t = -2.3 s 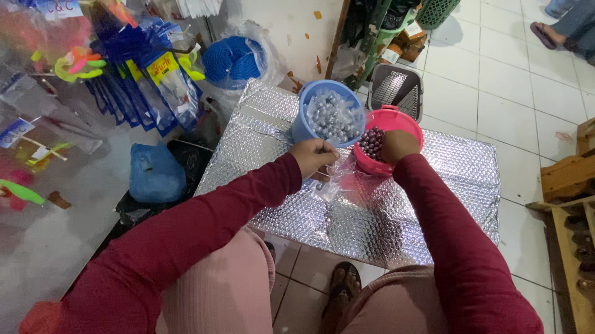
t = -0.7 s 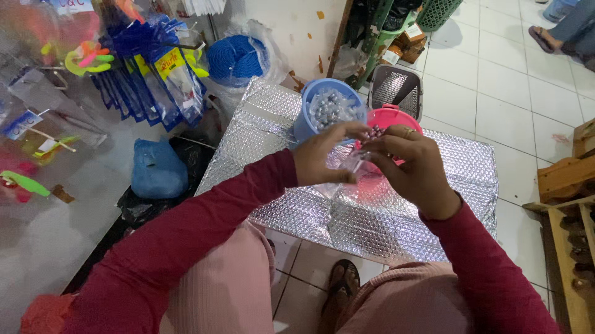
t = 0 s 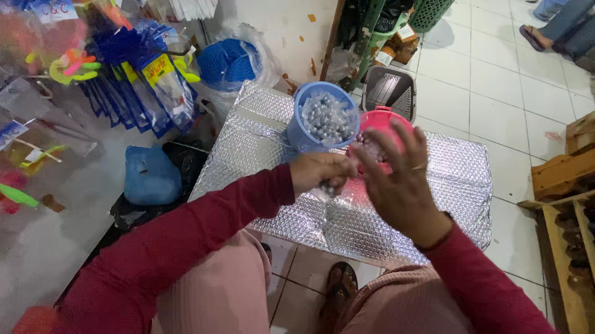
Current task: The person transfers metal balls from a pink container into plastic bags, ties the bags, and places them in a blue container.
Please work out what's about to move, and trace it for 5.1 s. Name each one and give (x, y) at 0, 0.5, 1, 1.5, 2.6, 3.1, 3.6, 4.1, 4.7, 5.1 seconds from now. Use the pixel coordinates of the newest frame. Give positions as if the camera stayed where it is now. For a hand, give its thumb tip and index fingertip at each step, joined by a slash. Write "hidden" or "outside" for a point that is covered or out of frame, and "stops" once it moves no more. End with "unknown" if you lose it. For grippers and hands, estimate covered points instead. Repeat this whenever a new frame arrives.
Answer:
small clear plastic bag: (327, 189) (351, 182) (365, 166) (349, 189) (346, 193) (351, 167) (357, 168) (344, 172) (367, 147) (334, 105)
left hand: (346, 164)/(351, 177) (347, 179)/(341, 189) (359, 165)/(361, 163) (357, 179)/(361, 172) (354, 180)/(356, 176) (347, 162)/(350, 160) (354, 163)/(356, 159) (354, 163)/(355, 165) (322, 132)/(324, 127) (308, 118)/(315, 113)
right hand: (367, 165)/(354, 144) (365, 187)/(352, 183) (352, 199)/(334, 210) (359, 181)/(356, 171) (356, 177)/(359, 175) (348, 171)/(357, 171) (358, 171)/(362, 173) (364, 169)/(365, 148) (380, 133)/(383, 133) (351, 88)/(351, 89)

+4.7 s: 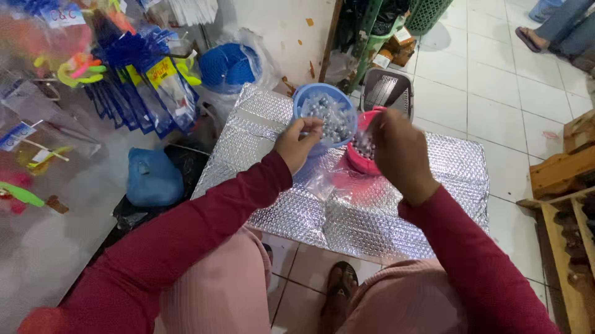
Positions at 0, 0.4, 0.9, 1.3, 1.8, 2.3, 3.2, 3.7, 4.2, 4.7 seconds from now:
small clear plastic bag: (363, 143) (330, 103) hidden hidden hidden hidden hidden hidden hidden hidden
small clear plastic bag: hidden hidden hidden (330, 179) (334, 168) (345, 173) (346, 168) (351, 168) (345, 163) (337, 165)
left hand: (319, 129)/(321, 124) (305, 116)/(311, 111) (312, 121)/(316, 117) (324, 137)/(327, 134) (335, 182)/(337, 153) (335, 178)/(323, 179) (339, 167)/(335, 150) (358, 151)/(356, 150) (346, 144)/(346, 143) (337, 143)/(334, 146)
right hand: (376, 128)/(378, 128) (347, 86)/(347, 87) (332, 147)/(333, 144) (340, 197)/(343, 192) (351, 170)/(343, 169) (368, 174)/(362, 171) (366, 168)/(367, 173) (355, 151)/(360, 160) (351, 147)/(364, 155) (353, 159)/(346, 154)

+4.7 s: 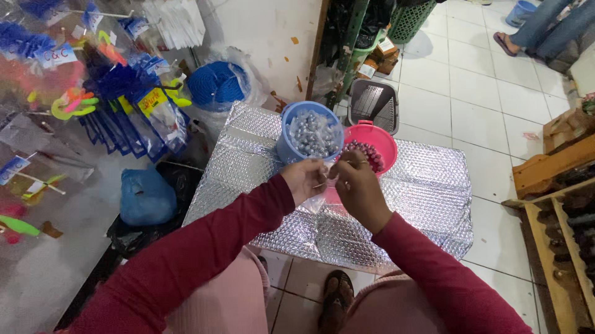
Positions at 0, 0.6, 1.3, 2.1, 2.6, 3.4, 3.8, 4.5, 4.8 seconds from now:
right hand: (340, 178)/(333, 175) (362, 154)/(358, 152) (342, 162)/(341, 159) (344, 162)/(343, 155) (342, 167)/(338, 159) (343, 161)/(342, 162) (343, 162)/(343, 160) (333, 170)/(330, 160) (335, 163)/(333, 155)

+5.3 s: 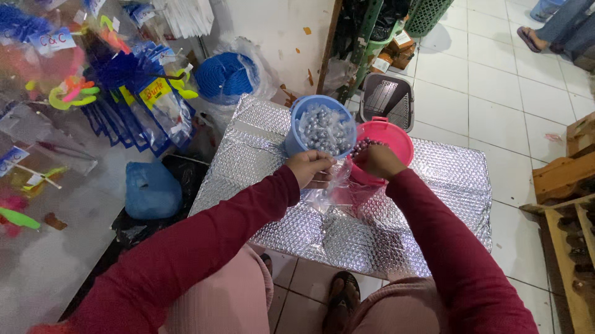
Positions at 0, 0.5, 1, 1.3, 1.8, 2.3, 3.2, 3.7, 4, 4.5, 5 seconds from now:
right hand: (354, 162)/(353, 162) (359, 165)/(359, 160) (352, 164)/(348, 152) (344, 165)/(340, 157) (359, 163)/(359, 164) (360, 168)/(363, 168) (355, 160)/(359, 153) (348, 160)/(344, 154) (363, 155)/(367, 154) (355, 167)/(355, 166) (357, 153)/(359, 145)

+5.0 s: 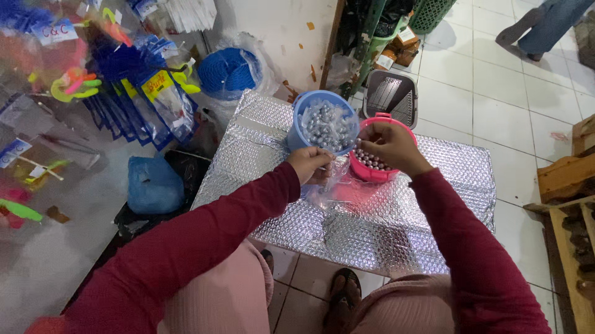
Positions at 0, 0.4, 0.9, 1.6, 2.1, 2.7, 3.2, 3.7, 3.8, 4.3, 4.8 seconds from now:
small clear plastic bag: (333, 176) (332, 180) (327, 184) (346, 174) (334, 198) (350, 185) (371, 206) (357, 197) (354, 200) (357, 184) (369, 184)
left hand: (332, 158)/(331, 157) (334, 159)/(333, 157) (339, 157)/(339, 158) (358, 194)/(365, 190) (351, 179)/(350, 190) (339, 185)/(331, 193) (373, 193)/(374, 195) (360, 188)/(362, 177) (359, 188)/(362, 178) (354, 175)/(355, 170) (359, 176)/(357, 173)
right hand: (359, 148)/(360, 140) (343, 168)/(339, 162) (338, 169)/(343, 160) (356, 150)/(354, 146) (363, 181)/(352, 159) (374, 176)/(370, 193) (358, 210)/(348, 214) (365, 190)/(367, 188) (363, 190)/(364, 189) (355, 179)/(365, 182) (356, 180)/(367, 186)

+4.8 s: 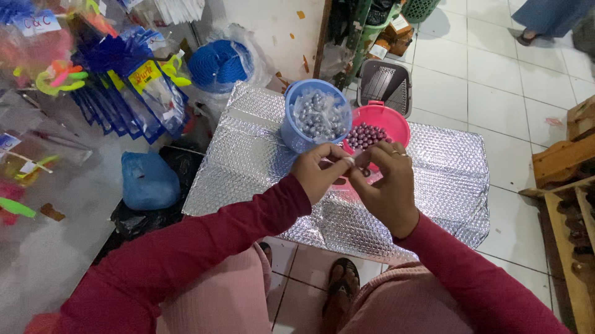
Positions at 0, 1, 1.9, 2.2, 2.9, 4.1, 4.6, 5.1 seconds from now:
small clear plastic bag: (360, 168) (343, 165) (314, 124) hidden hidden hidden hidden hidden
small clear plastic bag: hidden hidden (314, 185) (314, 185) (317, 184) (334, 175) (323, 183) (320, 180)
left hand: (350, 161)/(349, 159) (340, 149)/(337, 141) (304, 119)/(302, 116) (309, 123)/(305, 119) (313, 131)/(311, 123) (331, 168)/(326, 166) (320, 180)/(311, 176) (310, 174)/(294, 168)
right hand: (347, 164)/(358, 169) (355, 153)/(356, 154) (316, 134)/(317, 120) (312, 200)/(306, 184) (322, 190)/(317, 182) (343, 156)/(347, 156) (392, 125)/(392, 133) (415, 109)/(408, 121)

